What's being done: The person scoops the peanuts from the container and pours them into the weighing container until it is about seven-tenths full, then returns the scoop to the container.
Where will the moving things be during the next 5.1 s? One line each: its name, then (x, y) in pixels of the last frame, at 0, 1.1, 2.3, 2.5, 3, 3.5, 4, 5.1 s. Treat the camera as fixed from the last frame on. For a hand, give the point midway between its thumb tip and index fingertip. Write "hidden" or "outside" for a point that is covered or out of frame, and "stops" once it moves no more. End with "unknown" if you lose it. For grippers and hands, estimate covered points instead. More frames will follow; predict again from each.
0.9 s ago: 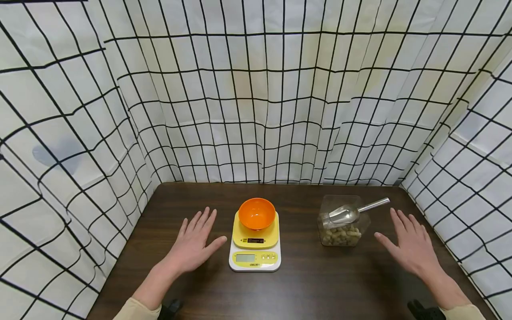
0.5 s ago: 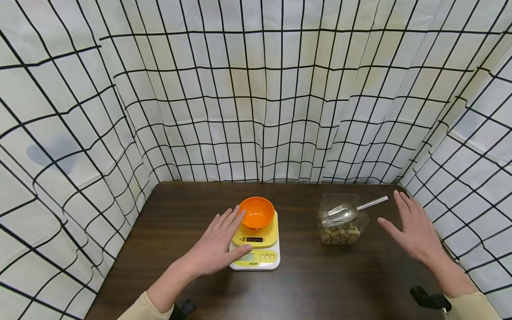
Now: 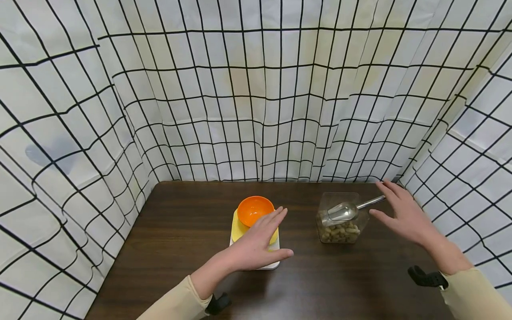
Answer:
metal scoop: (345, 212) (344, 212) (347, 207) (347, 210) (347, 213) (345, 213) (344, 212) (348, 201)
left hand: (280, 229) (315, 207) (322, 204) stops
right hand: (362, 195) (347, 205) (348, 195) (345, 199) (344, 204) (344, 206) (345, 207) (351, 194)

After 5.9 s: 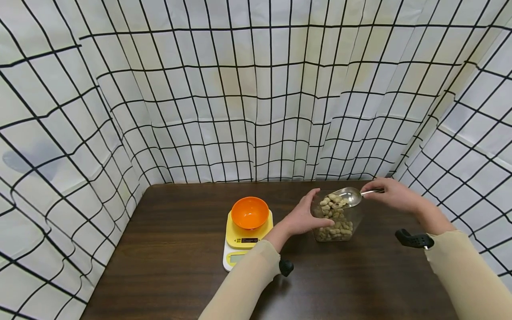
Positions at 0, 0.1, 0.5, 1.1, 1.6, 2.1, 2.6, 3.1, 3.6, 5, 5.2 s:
metal scoop: (347, 198) (345, 200) (343, 202) (347, 197) (349, 195) (334, 195) (301, 195) (279, 198) (272, 199) (298, 190) (310, 187)
scoopful of peanuts: (333, 203) (331, 204) (330, 205) (333, 199) (334, 196) (318, 197) (286, 199) (266, 202) (260, 205) (249, 218) (249, 218)
left hand: (316, 203) (316, 204) (316, 203) (313, 201) (293, 197) (246, 201) (236, 213) (236, 213) (236, 213) (239, 206) (246, 205)
right hand: (350, 193) (348, 195) (346, 197) (351, 194) (353, 193) (338, 193) (306, 192) (283, 193) (275, 192) (303, 183) (316, 181)

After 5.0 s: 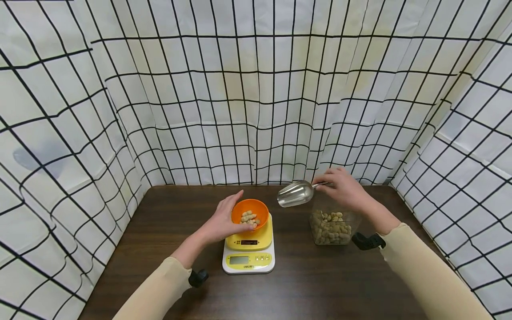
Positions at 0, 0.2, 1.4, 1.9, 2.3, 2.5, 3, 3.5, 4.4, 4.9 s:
metal scoop: (298, 193) (310, 190) (342, 203) (341, 205) (340, 208) (338, 209) (335, 211) (334, 213) (337, 209) (338, 203)
left hand: (240, 208) (247, 207) (304, 211) (312, 208) stops
right hand: (304, 186) (316, 184) (345, 195) (340, 196) (339, 200) (338, 199) (333, 205) (332, 207) (340, 202) (341, 197)

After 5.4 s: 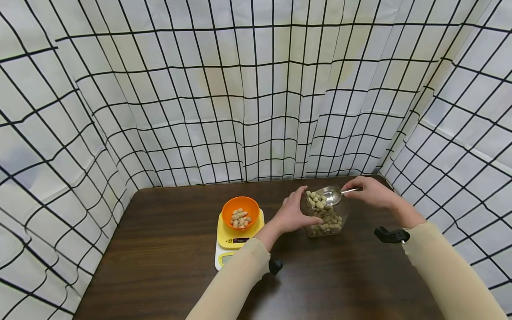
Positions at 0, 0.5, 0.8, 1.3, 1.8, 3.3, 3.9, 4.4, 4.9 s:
metal scoop: (329, 196) (332, 196) (334, 196) (332, 196) (334, 194) (287, 187) (262, 196) (262, 196) (268, 194)
scoopful of peanuts: (317, 200) (319, 201) (321, 200) (320, 200) (321, 198) (275, 190) (250, 202) (242, 212) hidden
left hand: (304, 201) (303, 201) (304, 201) (304, 201) (303, 200) (225, 207) (225, 214) stops
right hand: (332, 191) (335, 191) (338, 191) (336, 192) (338, 191) (294, 185) (267, 193) (266, 190) (274, 187)

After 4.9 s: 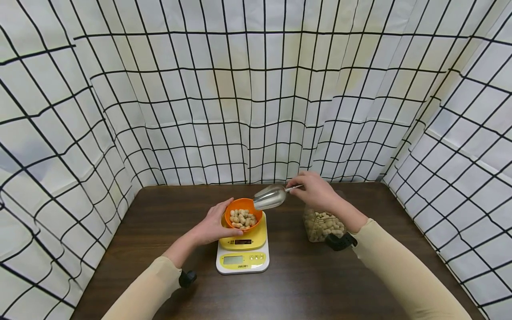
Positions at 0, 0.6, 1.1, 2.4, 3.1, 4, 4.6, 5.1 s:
metal scoop: (273, 196) (316, 188) (339, 195) (332, 210) (333, 209) (334, 202) stops
left hand: (228, 214) (250, 207) (285, 209) (308, 204) stops
right hand: (278, 190) (323, 182) (344, 186) (330, 197) (333, 201) (340, 196) stops

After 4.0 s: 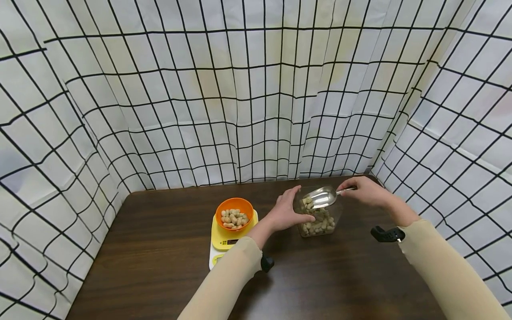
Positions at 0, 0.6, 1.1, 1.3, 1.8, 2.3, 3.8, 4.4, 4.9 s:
metal scoop: (323, 197) (325, 197) (326, 195) (327, 193) (323, 187) (304, 184) (261, 196) (270, 193) (300, 182)
scoopful of peanuts: (308, 204) (310, 202) (310, 199) (311, 196) (307, 190) (288, 188) (238, 211) hidden hidden
left hand: (297, 200) (297, 200) (297, 200) (296, 199) (285, 195) (252, 191) (220, 215) (220, 215) (229, 202)
right hand: (328, 190) (328, 191) (330, 190) (331, 189) (329, 184) (312, 182) (265, 189) (276, 185) (308, 177)

